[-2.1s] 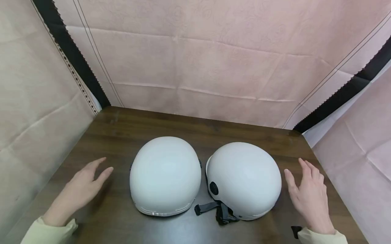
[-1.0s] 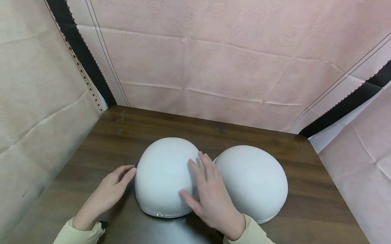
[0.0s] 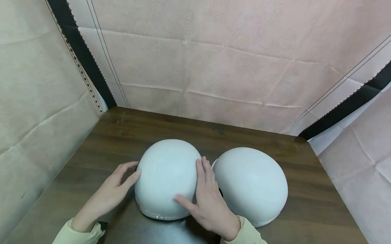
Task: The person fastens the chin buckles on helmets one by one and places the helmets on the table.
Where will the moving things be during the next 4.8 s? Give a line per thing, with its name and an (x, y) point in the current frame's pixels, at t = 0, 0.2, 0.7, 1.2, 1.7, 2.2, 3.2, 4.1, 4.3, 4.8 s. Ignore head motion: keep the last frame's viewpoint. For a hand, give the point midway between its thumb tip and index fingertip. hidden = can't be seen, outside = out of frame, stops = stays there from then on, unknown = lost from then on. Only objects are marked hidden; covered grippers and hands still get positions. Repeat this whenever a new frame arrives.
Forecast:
left hand: (138, 166) (140, 165) (144, 167) (145, 165) (148, 165) (149, 164) (147, 163) stops
right hand: (186, 178) (190, 176) (196, 172) (196, 172) (196, 171) (195, 170) (195, 169) stops

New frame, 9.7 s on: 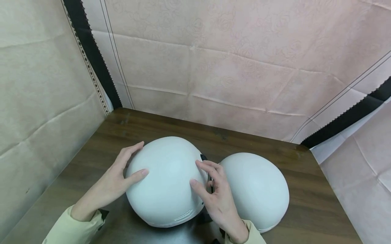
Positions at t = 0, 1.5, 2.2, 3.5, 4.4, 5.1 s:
white helmet with black chin strap: (167, 182) (165, 180) (164, 180) (162, 179) (158, 179) (156, 179)
left hand: (144, 157) (143, 158) (144, 159) (138, 160) (131, 162) (131, 162)
right hand: (192, 171) (191, 172) (188, 176) (192, 180) (180, 189) (176, 188)

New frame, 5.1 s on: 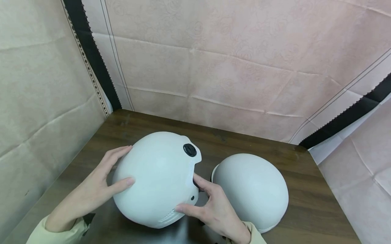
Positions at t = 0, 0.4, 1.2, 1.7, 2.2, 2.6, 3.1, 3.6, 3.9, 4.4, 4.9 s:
white helmet with black chin strap: (157, 180) (158, 178) (153, 177) (153, 176) (151, 176) (149, 174) (148, 172) (149, 172) (150, 170) (147, 167) (145, 168)
left hand: (132, 163) (132, 164) (129, 162) (129, 161) (125, 160) (122, 158) (120, 155) (117, 153) (118, 153) (106, 149) (103, 151)
right hand: (177, 188) (179, 189) (170, 192) (168, 202) (169, 197) (179, 191) (176, 194) (175, 194) (174, 194) (181, 187) (186, 182)

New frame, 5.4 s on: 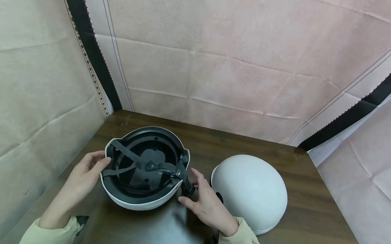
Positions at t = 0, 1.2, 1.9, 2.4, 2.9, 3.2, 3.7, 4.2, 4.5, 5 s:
white helmet with black chin strap: (145, 168) (148, 171) (147, 172) (147, 171) (148, 172) (147, 172) (156, 176) (162, 180) (162, 176) (164, 177)
left hand: (105, 155) (160, 145) (198, 156) (193, 157) (187, 148) (184, 143) (185, 139) (184, 138) (185, 140) (187, 144)
right hand: (184, 182) (202, 167) (192, 160) (192, 160) (202, 157) (211, 154) (219, 149) (207, 153) (203, 156) (200, 151)

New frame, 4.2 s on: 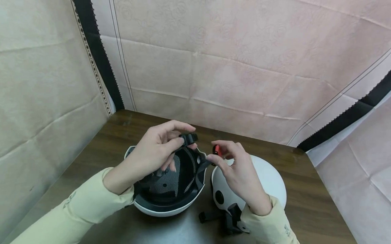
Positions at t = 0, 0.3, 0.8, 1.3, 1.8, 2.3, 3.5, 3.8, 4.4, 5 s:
left hand: (188, 135) (189, 137) (190, 142) (190, 146) (190, 148) (190, 148) (192, 150) (193, 151) (194, 153) (182, 149)
right hand: (209, 151) (205, 153) (202, 149) (198, 151) (197, 153) (197, 156) (198, 157) (197, 156) (195, 159) (190, 155)

